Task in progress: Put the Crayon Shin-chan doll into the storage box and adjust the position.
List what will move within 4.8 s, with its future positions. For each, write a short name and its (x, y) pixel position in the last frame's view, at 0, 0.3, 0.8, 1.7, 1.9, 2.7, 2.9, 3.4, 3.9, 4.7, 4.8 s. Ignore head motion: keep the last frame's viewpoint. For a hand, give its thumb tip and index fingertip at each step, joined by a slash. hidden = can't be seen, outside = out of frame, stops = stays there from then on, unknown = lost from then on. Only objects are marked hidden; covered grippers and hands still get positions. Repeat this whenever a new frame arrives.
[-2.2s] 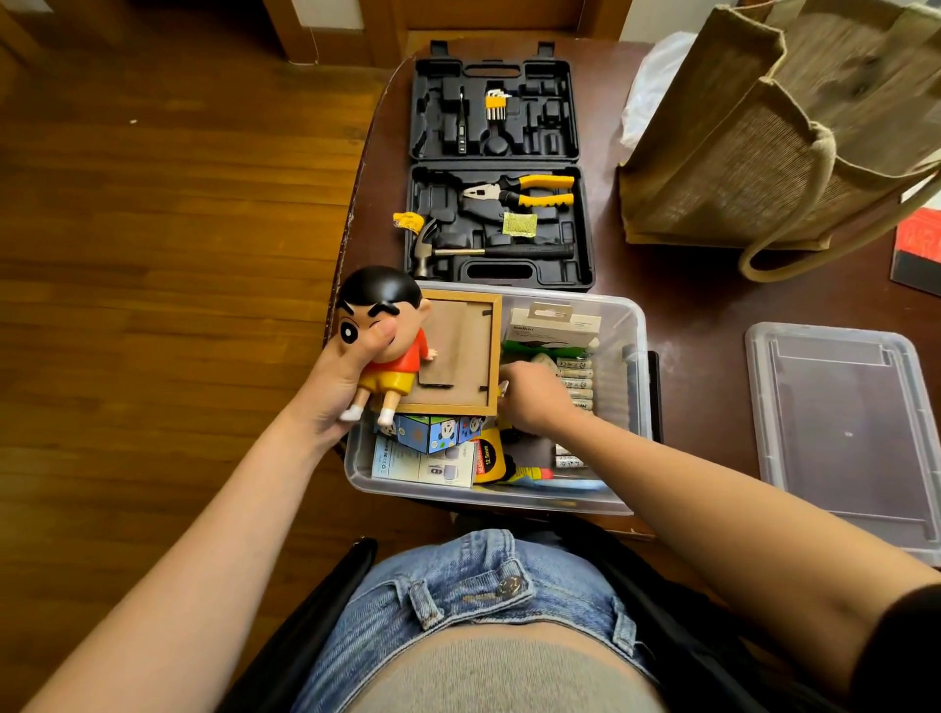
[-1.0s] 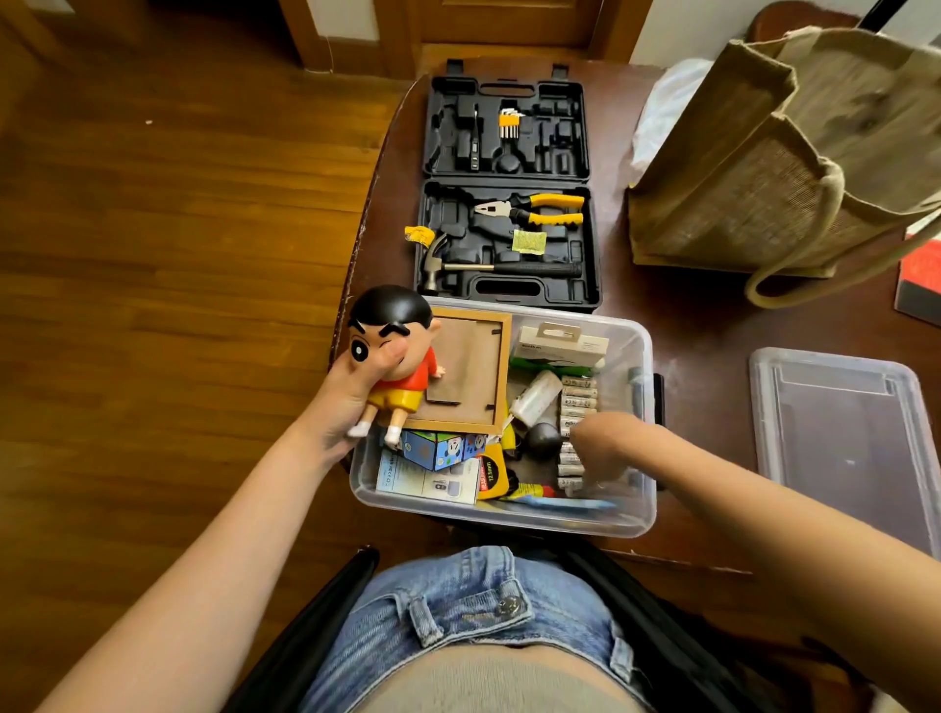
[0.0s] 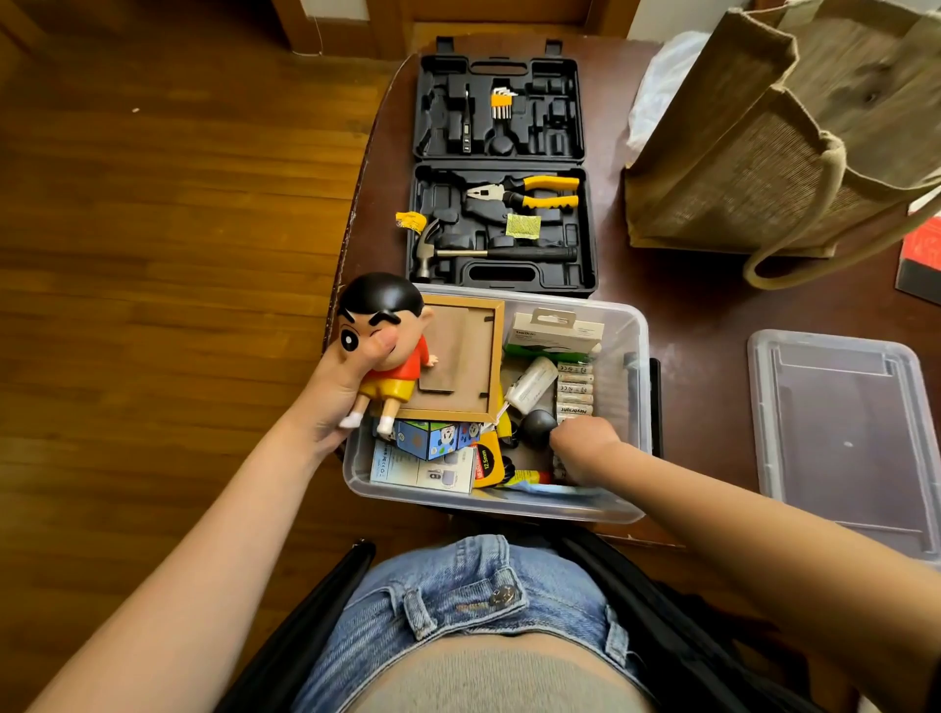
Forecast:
Crayon Shin-chan doll: (385, 345) (380, 345) (378, 345) (351, 331) (351, 330) (369, 340) (368, 343) stops
wooden picture frame: (448, 357) (447, 355) (446, 355) (430, 335) (431, 331) (440, 347) (440, 349) (438, 355) stops
left hand: (401, 338)/(416, 317) (390, 328)/(419, 313) (391, 330)/(407, 314) (346, 308)/(390, 301) (350, 309)/(386, 299) (372, 321)/(399, 309) (371, 326)/(401, 310) stops
right hand: (569, 452)/(565, 452) (508, 407)/(522, 412) (476, 392)/(479, 396) (504, 424)/(500, 428) (492, 396)/(490, 392) (509, 395)/(518, 397) (568, 434)/(585, 434) (585, 442)/(574, 443) (585, 443)/(573, 443) (514, 488)/(552, 484) (517, 491)/(546, 486)

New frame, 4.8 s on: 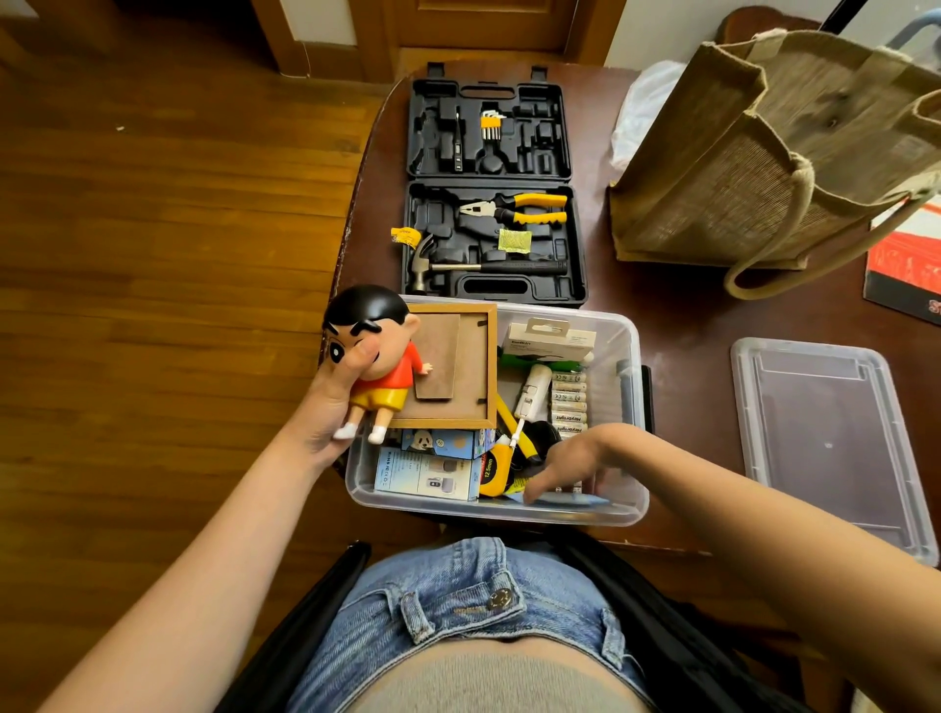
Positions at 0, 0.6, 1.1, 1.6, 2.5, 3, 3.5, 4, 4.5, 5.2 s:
Crayon Shin-chan doll: (372, 357) (373, 359) (370, 356) (374, 356) (374, 356) (375, 356) (376, 357) (367, 352) (376, 397) (383, 401)
wooden picture frame: (443, 365) (443, 367) (442, 364) (444, 364) (445, 364) (446, 365) (446, 364) (441, 359) (448, 422) (448, 424)
flat blue sachet: (563, 498) (568, 465) (522, 383) stops
black round-capped bottle: (540, 438) (540, 438) (540, 438) (540, 438) (537, 442) (535, 444) (543, 430) (537, 466) stops
left hand: (378, 340)/(402, 322) (382, 340)/(404, 319) (366, 334)/(410, 320) (375, 338)/(412, 322) (371, 334)/(414, 321) (375, 337)/(418, 322) (372, 337)/(416, 320) (356, 327)/(403, 316) (370, 385)/(417, 369) (375, 389)/(410, 378)
right hand: (517, 498)/(544, 493) (551, 468)/(560, 469) (540, 393)/(530, 384) (556, 492)/(557, 497) (552, 450)/(563, 454) (531, 444)/(553, 450) (553, 422)/(571, 432) (545, 454)/(542, 449) (528, 382)/(520, 394) (409, 345)/(420, 376)

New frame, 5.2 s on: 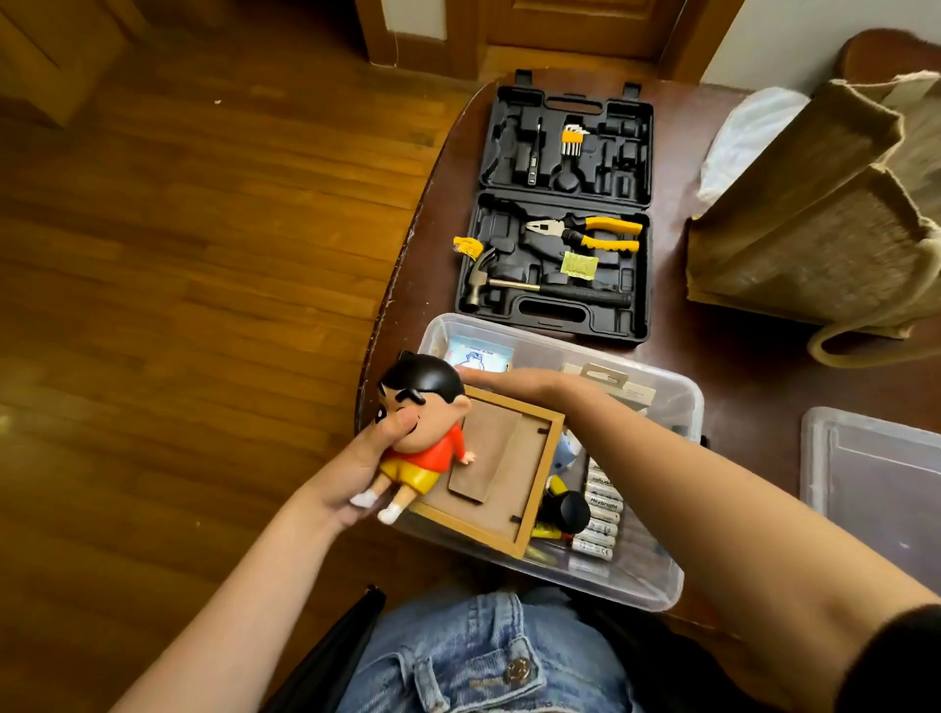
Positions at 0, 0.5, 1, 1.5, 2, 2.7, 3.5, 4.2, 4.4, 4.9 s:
Crayon Shin-chan doll: (422, 429) (387, 431) (368, 421) (375, 346) (409, 315) (395, 308) (375, 309) (416, 334) (432, 344) (426, 354)
wooden picture frame: (484, 465) (465, 463) (462, 453) (462, 339) (489, 317) (472, 307) (456, 300) (497, 344) (509, 358) (503, 363)
light blue wet wipes pack: (479, 356) (472, 359) (537, 371) (561, 489) (566, 440) (544, 411) (522, 396) stops
clear box with peach rose: hidden hidden hidden (600, 461) (603, 468) (571, 462) (558, 444) stops
dark slim battery: hidden hidden hidden hidden hidden hidden hidden (621, 382) (620, 391) (619, 412)
left hand: (416, 423)/(451, 405) (364, 421)/(417, 403) (322, 417)/(399, 386) (354, 320)/(408, 310) (391, 286)/(425, 304) (387, 282)/(429, 286) (353, 283)/(399, 296) (406, 313)/(445, 308) (426, 324)/(454, 317) (418, 330)/(441, 323)
right hand: (455, 366)/(460, 395) (478, 388)/(477, 403) (531, 381)/(513, 382) (563, 479)/(557, 462) (570, 417)/(581, 431) (565, 419)/(592, 415) (431, 374)/(432, 371) (619, 391)/(623, 390) (656, 440)/(646, 439) (635, 435)/(619, 439)

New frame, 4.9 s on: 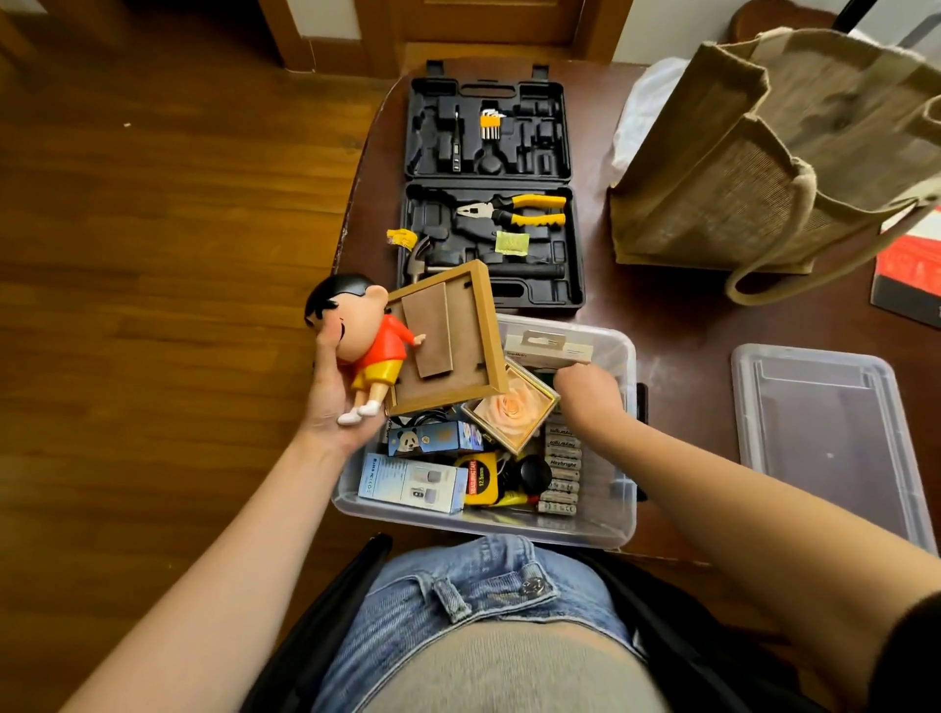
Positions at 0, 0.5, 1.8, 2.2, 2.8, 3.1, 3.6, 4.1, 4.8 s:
Crayon Shin-chan doll: (363, 340) (355, 344) hidden hidden (286, 309) (323, 317) (352, 335) (341, 333) (331, 330)
wooden picture frame: (440, 338) (432, 343) hidden hidden (375, 282) (406, 306) (431, 329) (419, 328) (410, 322)
white AA battery: hidden hidden hidden hidden hidden (540, 347) (560, 412) (562, 409) (565, 405)
right hand: (582, 393)/(568, 400) (555, 431)/(544, 432) unknown

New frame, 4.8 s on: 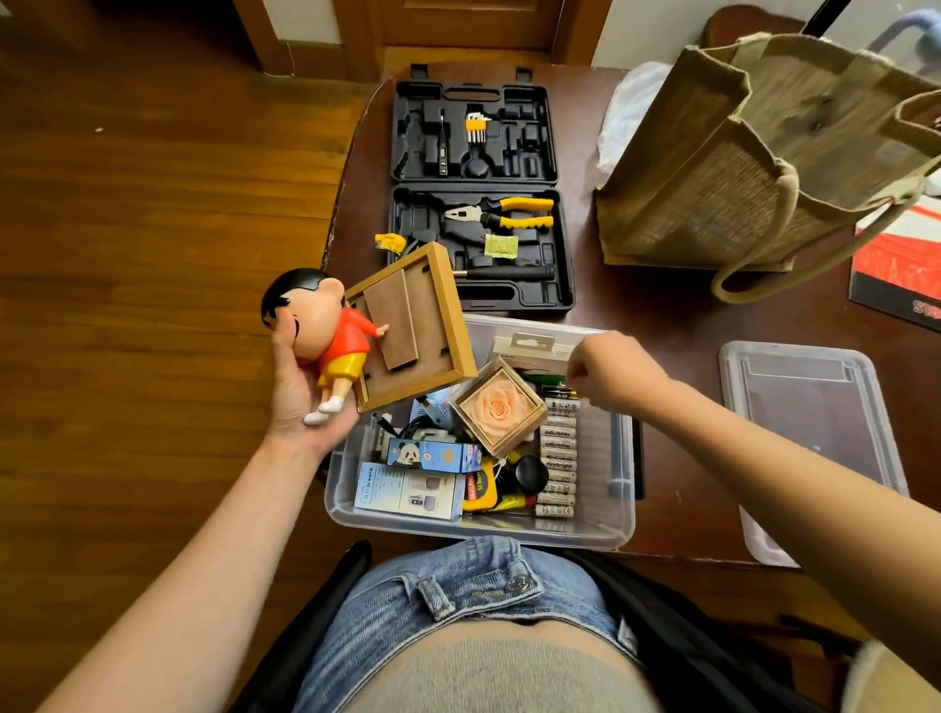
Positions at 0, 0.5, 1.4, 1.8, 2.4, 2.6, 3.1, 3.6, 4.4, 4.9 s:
Crayon Shin-chan doll: (324, 337) (272, 328) (259, 285) (269, 281) (342, 317) (357, 327) (353, 333) (353, 332) (330, 322) (344, 318)
wooden picture frame: (404, 326) (377, 307) (374, 297) (381, 291) (426, 322) (433, 331) (431, 335) (431, 333) (412, 313) (427, 322)
clear box with peach rose: (498, 406) (498, 406) (498, 406) (498, 406) (498, 406) (498, 406) (498, 406) (498, 406) (499, 406) (442, 403)
left hand: (294, 308)/(348, 307) (256, 296)/(321, 292) (259, 284)/(329, 294) (260, 276)/(333, 286) (320, 294)/(372, 299) (338, 303)/(382, 308) (341, 308)/(379, 314) (341, 307)/(383, 314) (312, 292)/(362, 298) (324, 291)/(382, 287)
right hand: (585, 371)/(575, 382) (421, 386)/(413, 388) (388, 418)/(393, 412) (374, 398)/(391, 400) (566, 349)/(571, 352) (592, 383)/(584, 388) (571, 397)/(560, 402) (568, 410)/(569, 400) (511, 384)/(522, 407) (467, 379)/(475, 388)

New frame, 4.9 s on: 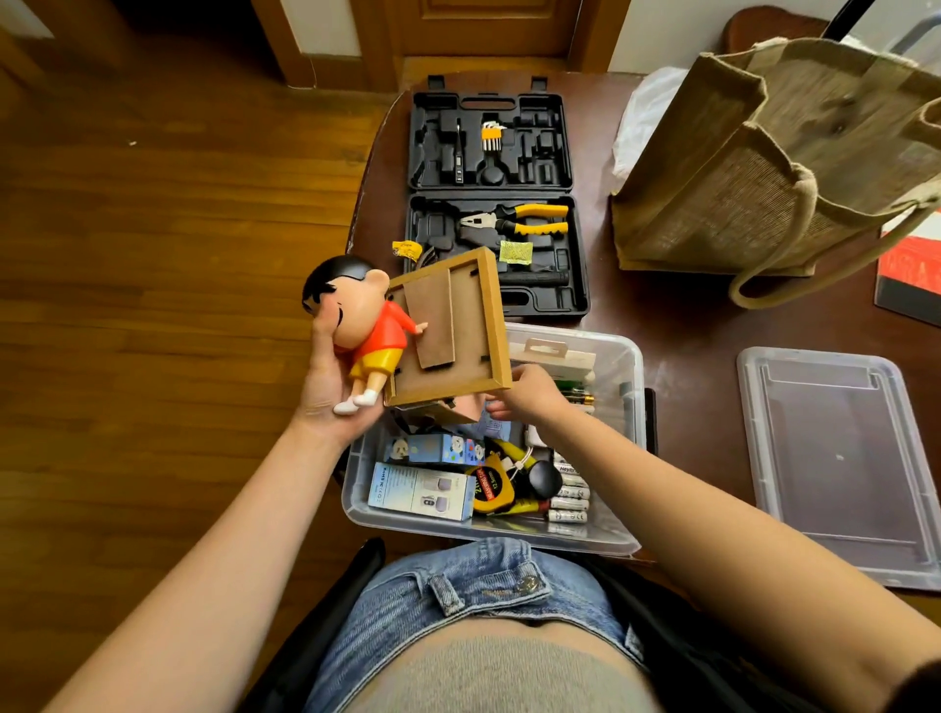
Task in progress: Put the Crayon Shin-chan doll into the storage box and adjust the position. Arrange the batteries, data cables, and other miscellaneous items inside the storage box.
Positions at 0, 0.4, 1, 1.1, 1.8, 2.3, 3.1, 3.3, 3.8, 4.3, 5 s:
Crayon Shin-chan doll: (362, 325) (388, 347) (403, 357) (414, 359) (426, 350) (418, 360) stops
wooden picture frame: (441, 328) (453, 368) (560, 398) (556, 395) (515, 416) (516, 417) (519, 434) (519, 425) (519, 421) (552, 430) (536, 436)
light blue carton with orange product picture: (422, 491) (422, 491) (422, 491) (422, 491) (422, 491) (428, 495) (505, 387) (496, 395) (476, 400) (476, 386) (493, 383)
clear box with peach rose: (456, 407) (461, 397) (471, 377) (471, 377) (471, 377) (471, 377) hidden hidden hidden hidden hidden
left hand: (343, 299)/(398, 294) (384, 323)/(418, 322) (417, 328)/(427, 347) (427, 327)/(428, 352) (438, 343)/(385, 291) (457, 502)/(420, 464) (513, 387)/(519, 321) (496, 420)/(522, 349) (464, 401)/(456, 370) (477, 409)/(445, 365) (450, 355)/(449, 398)
right hand: (480, 383)/(489, 392) (540, 327)/(508, 369) (580, 375)/(570, 382) (580, 374)/(572, 384) (531, 380)/(527, 406) (553, 389)/(535, 408) (551, 403)/(554, 434) (534, 420)/(545, 460) (506, 413)/(527, 403) (556, 427)/(562, 418) (602, 463)/(555, 410)

